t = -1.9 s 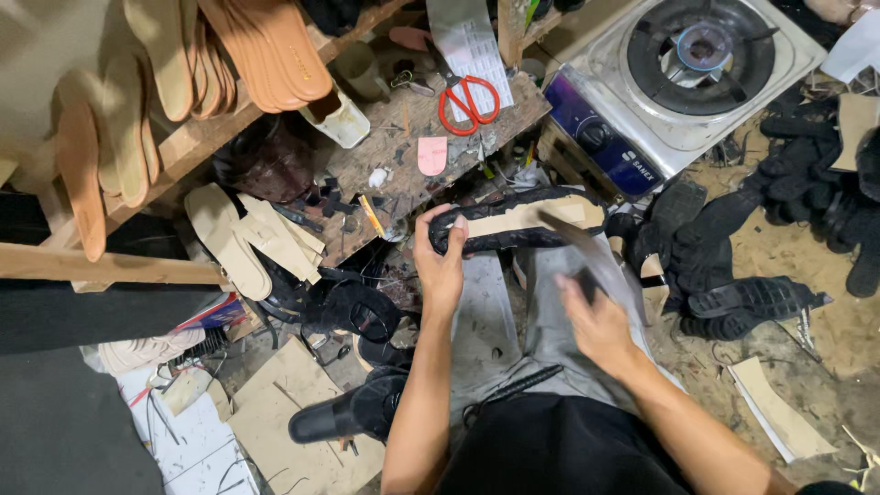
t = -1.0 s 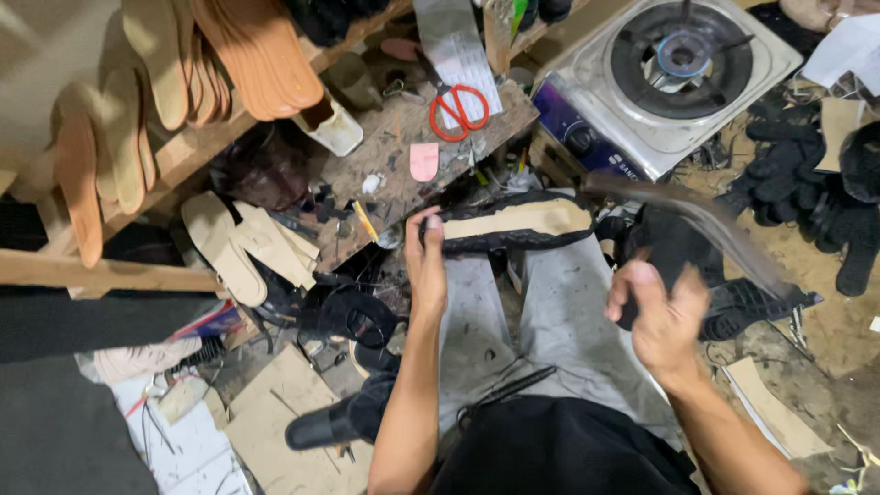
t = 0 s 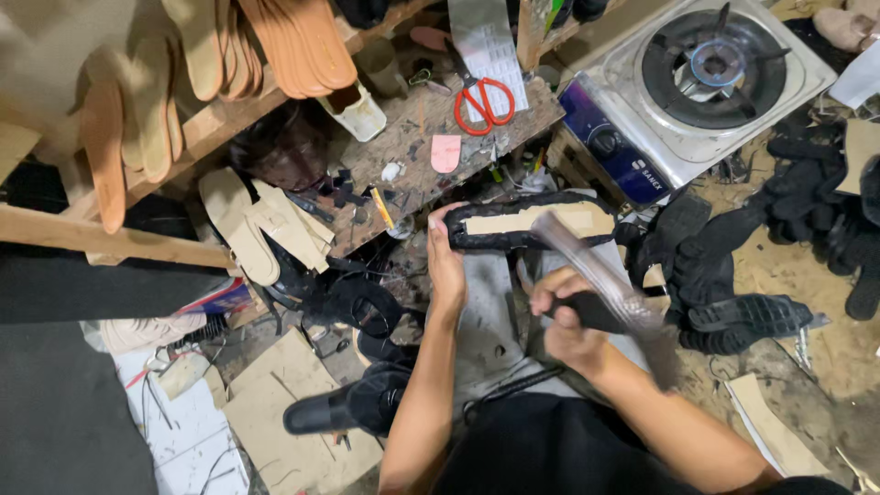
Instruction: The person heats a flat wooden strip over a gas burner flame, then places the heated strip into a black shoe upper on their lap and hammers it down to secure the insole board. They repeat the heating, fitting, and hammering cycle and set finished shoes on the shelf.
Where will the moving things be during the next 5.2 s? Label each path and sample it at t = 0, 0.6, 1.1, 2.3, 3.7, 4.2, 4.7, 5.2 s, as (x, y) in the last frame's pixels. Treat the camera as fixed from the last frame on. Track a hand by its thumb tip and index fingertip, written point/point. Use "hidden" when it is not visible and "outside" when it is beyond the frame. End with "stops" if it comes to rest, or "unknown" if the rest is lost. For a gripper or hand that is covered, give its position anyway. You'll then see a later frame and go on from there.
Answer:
cobbler's hammer with black handle: (600, 293) (570, 254) (621, 256) (598, 354) hidden (604, 400) stops
black shoe with tan insole board: (529, 224) (529, 226) (519, 227) (532, 252) outside outside hidden hidden
left hand: (429, 221)/(461, 209) (430, 223)/(457, 212) (428, 227)/(449, 221) (449, 248)/(454, 231) (514, 307)/(525, 284) (470, 307)/(472, 282) (476, 263)/(456, 226) (482, 247)/(453, 212)
right hand: (570, 311)/(568, 288) (554, 284)/(560, 265) (600, 290)/(606, 288) (616, 333)/(631, 345) outside (601, 78)/(588, 67) (526, 264)/(526, 221) (592, 155)/(588, 147)

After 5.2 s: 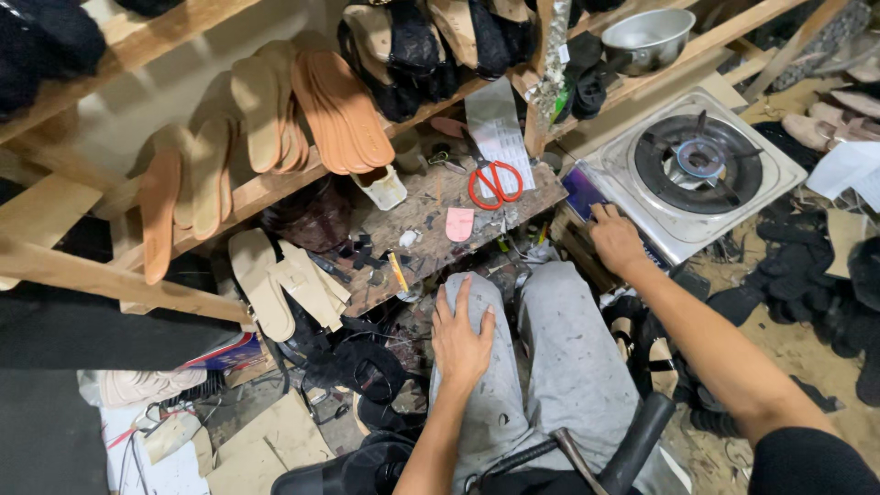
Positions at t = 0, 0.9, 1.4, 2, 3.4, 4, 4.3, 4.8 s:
black shoe with tan insole board: (660, 363) (660, 363) (662, 365) (731, 299) (546, 319) stops
flat pale wooden strip: hidden hidden hidden hidden (299, 273) (297, 278) (290, 296) (548, 356)
left hand: (491, 310)/(465, 276) (466, 319)/(440, 287) (473, 317)/(448, 284) (592, 343)/(597, 317) (330, 286)/(305, 286) (325, 292)/(317, 294) (303, 288)/(300, 281) (525, 363)/(527, 364)
right hand: (593, 230)/(589, 223) (618, 290)/(619, 286) (641, 362)/(649, 368) (668, 347)/(672, 321) (611, 359)/(607, 352) (607, 360)/(602, 353) (616, 352)/(612, 345) (577, 346)/(573, 330)

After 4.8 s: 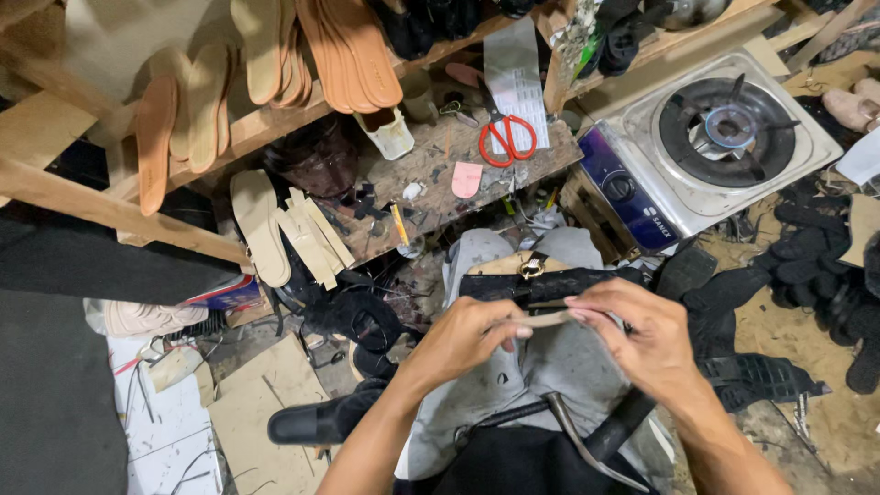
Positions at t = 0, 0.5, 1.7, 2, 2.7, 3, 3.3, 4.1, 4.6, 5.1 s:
cobbler's hammer with black handle: (605, 440) (605, 440) (605, 440) (605, 440) (605, 440) (605, 440) (605, 440) (603, 440) (567, 290) (639, 296)
black shoe with tan insole board: (545, 281) (533, 293) (527, 264) stops
flat pale wooden strip: (546, 319) (714, 120) (752, 100) (751, 103) (651, 141) (539, 252) (534, 256) stops
left hand: (522, 325)/(524, 326) (480, 323)/(471, 281) (475, 255)/(471, 240) (473, 256)/(469, 240) (476, 248)/(468, 232) (454, 245)/(471, 235) (453, 247)/(470, 235) (488, 249)/(473, 235) stops
right hand: (577, 312)/(575, 296) (768, 147)/(764, 151) (772, 125)/(782, 121) (771, 123)/(781, 119) (706, 183)/(714, 179) (607, 253)/(607, 249) (598, 255)/(599, 251) (624, 436)/(592, 412) (545, 299)/(551, 270) (608, 315)/(614, 287)

